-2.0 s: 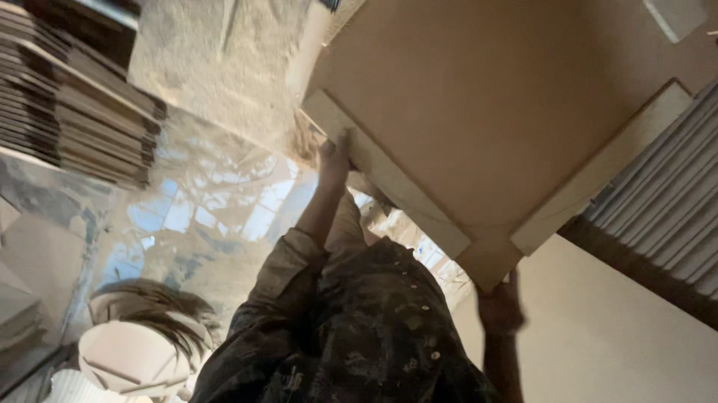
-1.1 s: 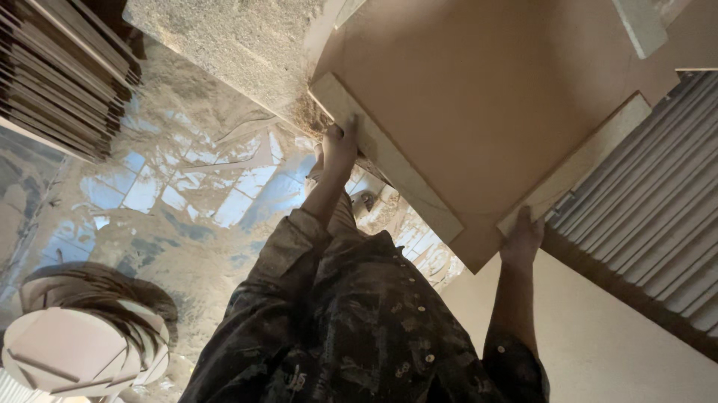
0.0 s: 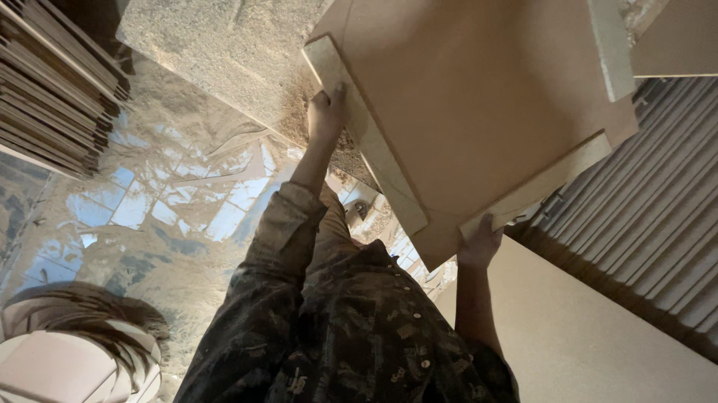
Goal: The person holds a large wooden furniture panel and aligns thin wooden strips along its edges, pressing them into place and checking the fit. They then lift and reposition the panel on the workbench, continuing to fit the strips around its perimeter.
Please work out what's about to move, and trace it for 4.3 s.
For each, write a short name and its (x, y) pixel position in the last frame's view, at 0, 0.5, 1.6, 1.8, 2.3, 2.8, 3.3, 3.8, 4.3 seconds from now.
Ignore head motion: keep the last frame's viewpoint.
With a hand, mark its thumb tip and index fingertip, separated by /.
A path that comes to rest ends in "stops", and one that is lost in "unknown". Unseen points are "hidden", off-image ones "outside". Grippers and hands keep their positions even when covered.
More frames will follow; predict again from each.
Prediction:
wooden panel with edge strips: (466, 87) (468, 78) (479, 88) (476, 83) (477, 73) (487, 68) (493, 67) (486, 80) (478, 73)
left hand: (340, 84)/(343, 107) (354, 83)/(347, 87) (350, 83)/(348, 91) (352, 74)/(350, 83) (351, 69)/(353, 75) (361, 71)/(357, 75) (363, 58)/(362, 63) (353, 57)/(347, 74) (344, 80)/(333, 87)
right hand: (483, 217)/(493, 206) (481, 214)/(486, 205) (507, 208)/(504, 200) (499, 208)/(498, 201) (475, 208)/(477, 200) (471, 200)/(463, 194) (475, 198)/(471, 190) (510, 211)/(507, 199) (489, 209)/(484, 197)

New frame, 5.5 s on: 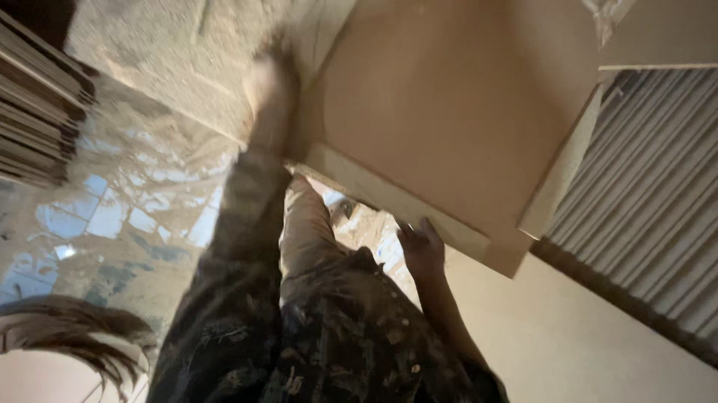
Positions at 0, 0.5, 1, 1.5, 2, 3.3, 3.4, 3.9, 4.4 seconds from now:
wooden panel with edge strips: (454, 84) (451, 80) (444, 86) (446, 80) (443, 85) (454, 91) (447, 89) (440, 99) (439, 99)
left hand: (288, 42)/(282, 60) (288, 56)/(285, 66) (280, 56)/(278, 73) (277, 42)/(261, 33) (315, 144)/(319, 154) (320, 127)/(323, 145) (319, 121)/(321, 141) (314, 114)/(317, 125) (308, 96)/(311, 113)
right hand: (428, 224)/(420, 218) (436, 219)/(430, 213) (412, 234)/(411, 223) (408, 211)/(401, 204) (390, 213)/(382, 205) (514, 257)/(483, 232) (508, 239)/(489, 219) (491, 227)/(486, 213) (478, 231)/(472, 215)

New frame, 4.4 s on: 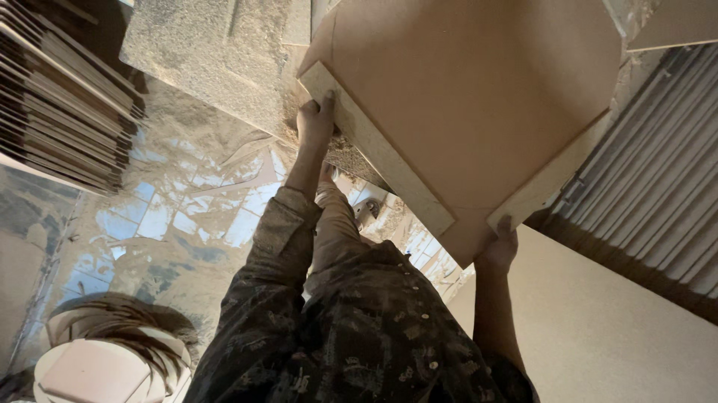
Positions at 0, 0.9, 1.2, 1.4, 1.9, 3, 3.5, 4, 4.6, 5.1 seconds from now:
wooden panel with edge strips: (460, 84) (453, 73) (455, 76) (472, 52) (506, 23) (471, 67) (475, 64) (498, 37) (484, 65) (471, 68)
left hand: (331, 90)/(335, 107) (323, 59)/(324, 82) (356, 109)/(354, 126) (362, 83)/(364, 94) (387, 20)/(380, 49) (344, 68)/(347, 84) (343, 98)/(342, 113) (369, 29)/(357, 28) (338, 71)/(335, 87) (320, 69)/(318, 88)
right hand: (508, 218)/(501, 203) (484, 223)/(481, 209) (470, 222)/(463, 210) (467, 206)/(461, 193) (475, 174)/(463, 161) (486, 201)/(483, 191) (460, 202)/(452, 195) (472, 163)/(463, 158) (443, 195)/(437, 189) (418, 191)/(406, 188)

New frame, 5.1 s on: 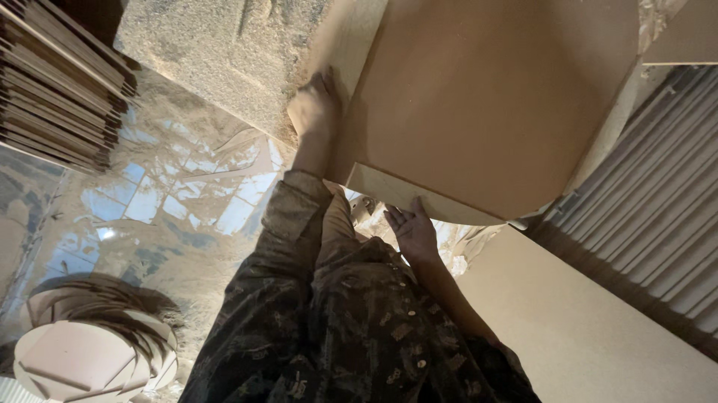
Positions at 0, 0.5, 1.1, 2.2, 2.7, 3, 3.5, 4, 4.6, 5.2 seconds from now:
wooden panel with edge strips: (485, 81) (481, 75) (483, 80) outside (494, 80) (489, 86) (486, 86) (480, 87) (476, 87) (500, 52)
left hand: (328, 69)/(325, 87) (325, 7)/(321, 23) (330, 140)/(333, 148) outside/(391, 8) (339, 108)/(338, 127) (341, 114)/(342, 132) (337, 105)/(337, 122) (330, 89)/(328, 111) (329, 76)/(328, 97) (377, 28)/(364, 53)
right hand: (419, 200)/(406, 195) (453, 205)/(444, 194) (436, 205)/(428, 195) (483, 96)/(477, 87) (523, 202)/(511, 184) (538, 206)/(522, 185) (532, 212)/(513, 191) (513, 217)/(492, 200) (497, 214)/(468, 199) (492, 186)/(466, 172)

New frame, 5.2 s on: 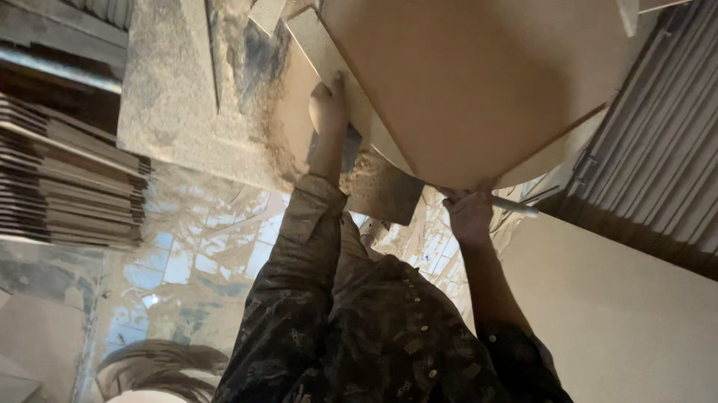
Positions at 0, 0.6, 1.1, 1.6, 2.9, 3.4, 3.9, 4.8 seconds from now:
wooden panel with edge strips: (462, 56) (458, 81) (454, 84) (458, 83) (470, 86) (466, 94) (459, 90) (456, 92)
left hand: (340, 66)/(336, 90) (335, 123)/(334, 126) (325, 96)/(324, 112) (332, 128)/(333, 128) (325, 80)/(327, 99) (332, 110)/(334, 123) (325, 79)/(326, 99) (325, 91)/(321, 99)
right hand: (491, 181)/(462, 173) (536, 200)/(514, 187) (521, 196)/(505, 190) (481, 218)/(475, 210) (460, 210)/(462, 206) (426, 216)/(424, 205) (426, 209)/(410, 209) (431, 208)/(423, 207)

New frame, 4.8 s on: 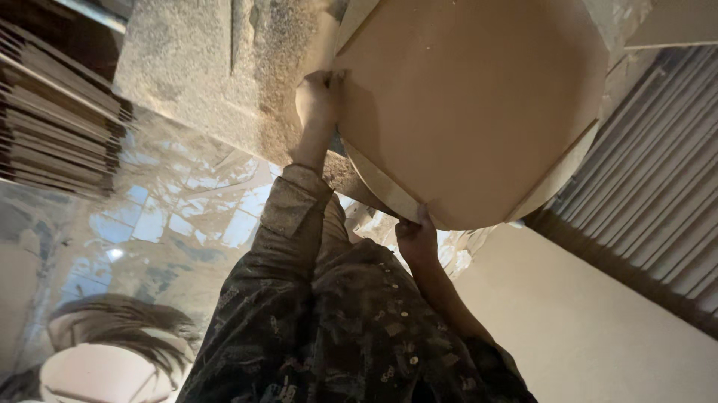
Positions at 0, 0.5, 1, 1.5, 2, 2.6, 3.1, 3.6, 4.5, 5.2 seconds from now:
wooden panel with edge strips: (469, 95) (497, 109) (400, 177) (172, 369) outside outside outside outside hidden hidden
left hand: (343, 71)/(336, 78) (364, 109)/(359, 124) (245, 236)/(263, 229) (173, 401)/(187, 380) outside outside outside outside outside outside
right hand: (426, 205)/(417, 203) (464, 234)/(464, 225) (442, 259)/(440, 258) (260, 299)/(266, 298) outside outside outside outside outside outside

